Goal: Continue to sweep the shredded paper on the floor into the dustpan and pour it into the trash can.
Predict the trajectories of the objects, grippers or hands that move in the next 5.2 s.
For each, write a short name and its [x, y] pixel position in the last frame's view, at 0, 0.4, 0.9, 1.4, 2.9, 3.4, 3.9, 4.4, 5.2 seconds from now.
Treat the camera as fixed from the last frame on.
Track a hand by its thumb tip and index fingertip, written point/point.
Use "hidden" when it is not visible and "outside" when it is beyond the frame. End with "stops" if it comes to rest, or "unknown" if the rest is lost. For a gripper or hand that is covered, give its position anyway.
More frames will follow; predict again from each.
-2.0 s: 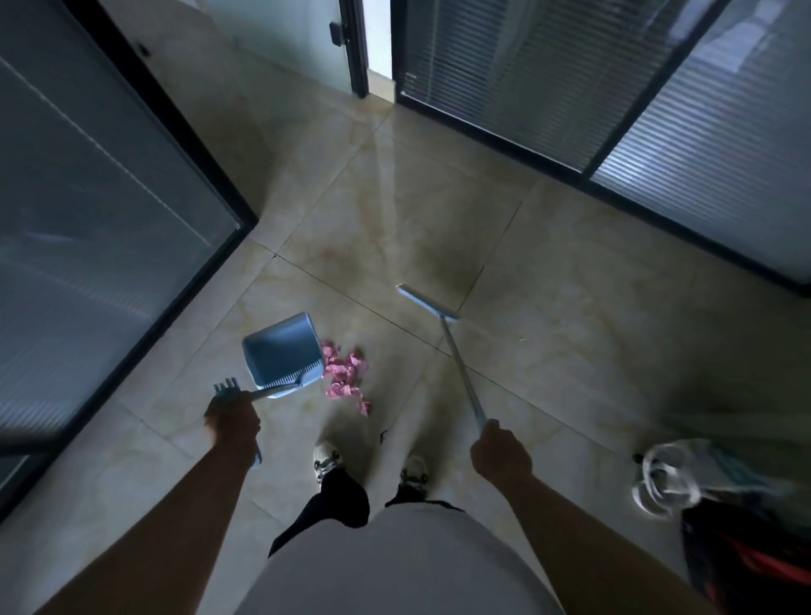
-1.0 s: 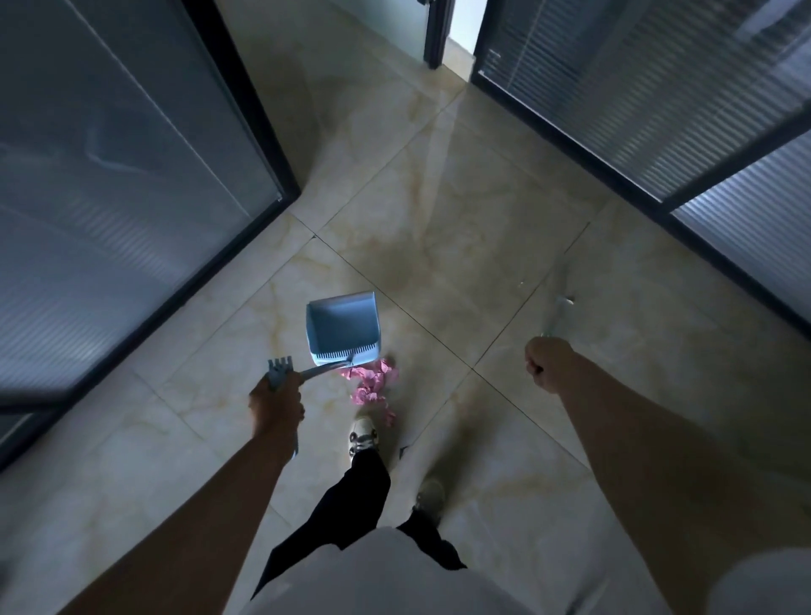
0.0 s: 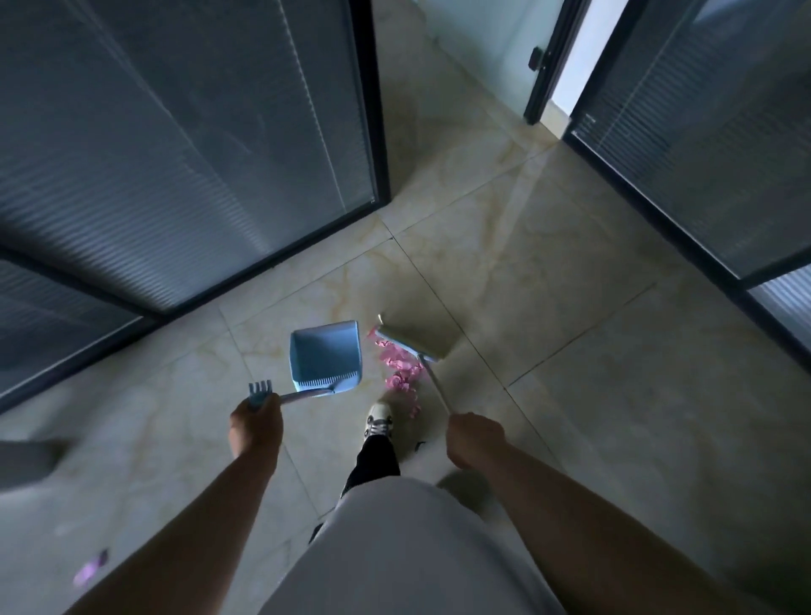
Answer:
light blue broom with metal handle: [428, 370] [433, 406] [391, 384] [415, 429] [362, 493] [334, 458] [275, 507] [294, 478] [148, 560]
blue long-handled dustpan: [326, 358] [300, 451] [289, 505] [274, 491] [285, 473] [258, 482] [240, 484] [219, 504] outside
pile of pink shredded paper: [400, 369] [400, 369] [400, 369] [360, 448] [288, 472] [261, 481] [245, 479] [222, 503] outside
left hand: [274, 394]/[277, 399] [254, 489]/[250, 491] [235, 566]/[232, 566] [230, 534]/[232, 525] [242, 499]/[248, 492] [212, 523]/[215, 521] [222, 514]/[225, 507] [190, 554]/[196, 545] outside
right hand: [462, 433]/[458, 420] [482, 455]/[482, 442] [442, 428]/[440, 412] [502, 473]/[496, 452] outside/[425, 577] [349, 542]/[364, 520] [328, 575]/[333, 537] [343, 587]/[364, 551] outside

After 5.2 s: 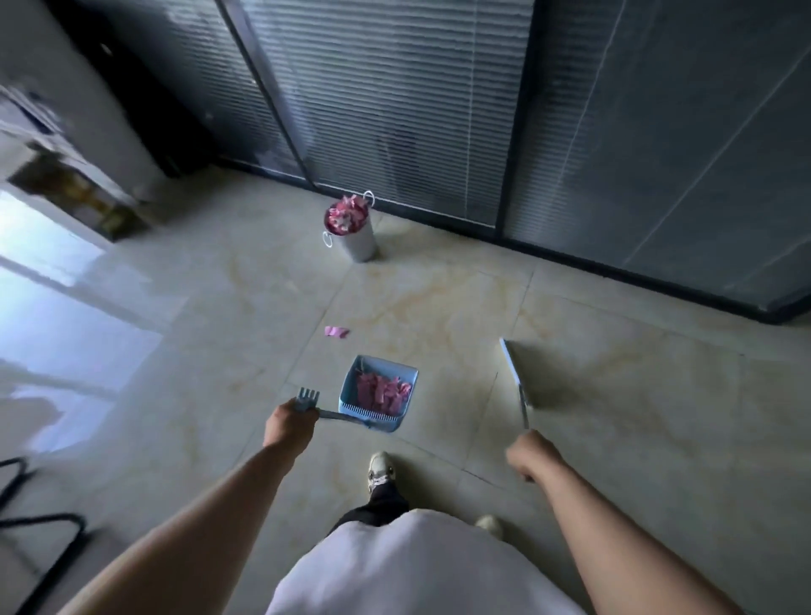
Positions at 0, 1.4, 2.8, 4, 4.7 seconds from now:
light blue broom with metal handle: [522, 396] [236, 296] [328, 223] [351, 226] [356, 213]
blue long-handled dustpan: [378, 393] [216, 310] [200, 172] [237, 113] [256, 126]
pile of pink shredded paper: [381, 392] [222, 311] [217, 189] [251, 127] [268, 139]
left hand: [312, 414]/[311, 414] [197, 330]/[202, 333] [212, 170]/[223, 187] [288, 194]/[277, 194] [296, 224]/[289, 217]
right hand: [516, 455]/[515, 466] [270, 305]/[278, 311] [347, 258]/[343, 262] [366, 264]/[363, 268] [372, 256]/[372, 252]

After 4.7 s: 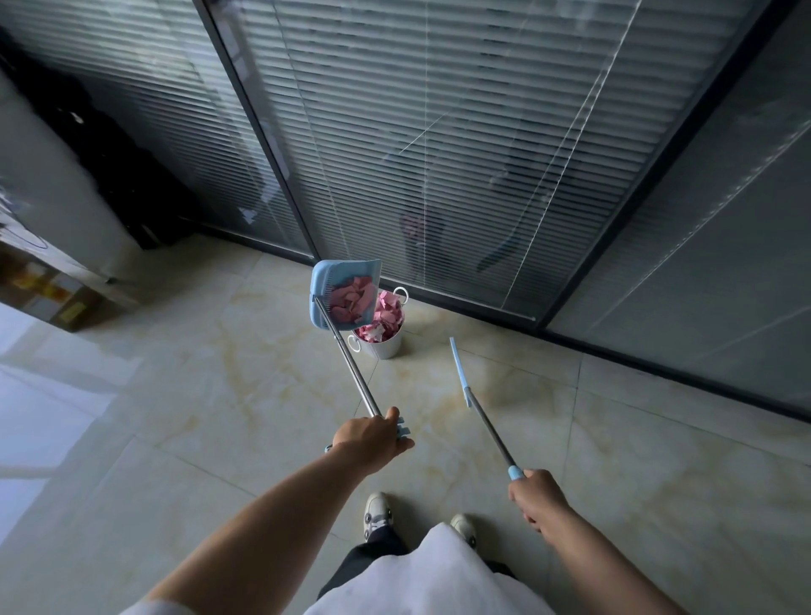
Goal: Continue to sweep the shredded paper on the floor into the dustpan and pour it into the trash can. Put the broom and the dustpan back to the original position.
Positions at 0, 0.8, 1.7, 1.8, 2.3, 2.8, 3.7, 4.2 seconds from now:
light blue broom with metal handle: [482, 413] [485, 419] [472, 421] [472, 423] [475, 422] [458, 416] [467, 406] [490, 383]
blue long-handled dustpan: [345, 294] [361, 295] [346, 279] [347, 278] [313, 280] [277, 337] [396, 449] [454, 436]
pile of pink shredded paper: [351, 299] [375, 312] stops
left hand: [409, 439]/[389, 415] [412, 431]/[399, 409] [407, 452]/[394, 429] [406, 455]/[393, 431] [417, 399]/[392, 383] [359, 363]/[337, 377] [379, 421]/[375, 421] [438, 439]/[439, 440]
right hand: [521, 491]/[518, 483] [522, 506]/[518, 507] [507, 498]/[503, 494] [507, 499]/[502, 495] [502, 494]/[501, 492] [489, 470]/[479, 468] [493, 372]/[489, 373] [519, 369]/[523, 373]

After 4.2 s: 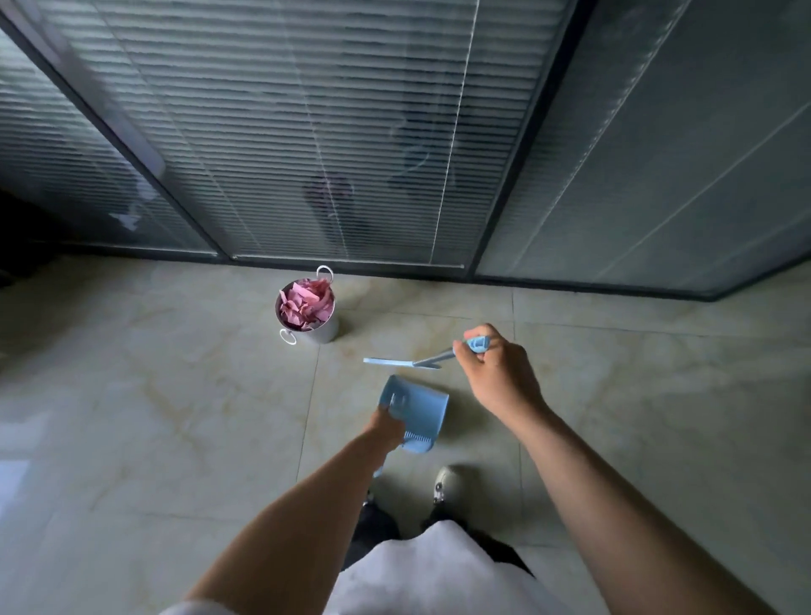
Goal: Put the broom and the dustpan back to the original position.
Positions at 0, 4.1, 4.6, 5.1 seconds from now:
light blue broom with metal handle: [436, 358] [456, 362] [475, 269] [486, 261]
blue long-handled dustpan: [414, 412] [484, 368] [465, 294] [442, 267]
right hand: [461, 337]/[466, 338] [471, 418]/[468, 419] [466, 322]/[466, 326] [465, 297]/[474, 303]

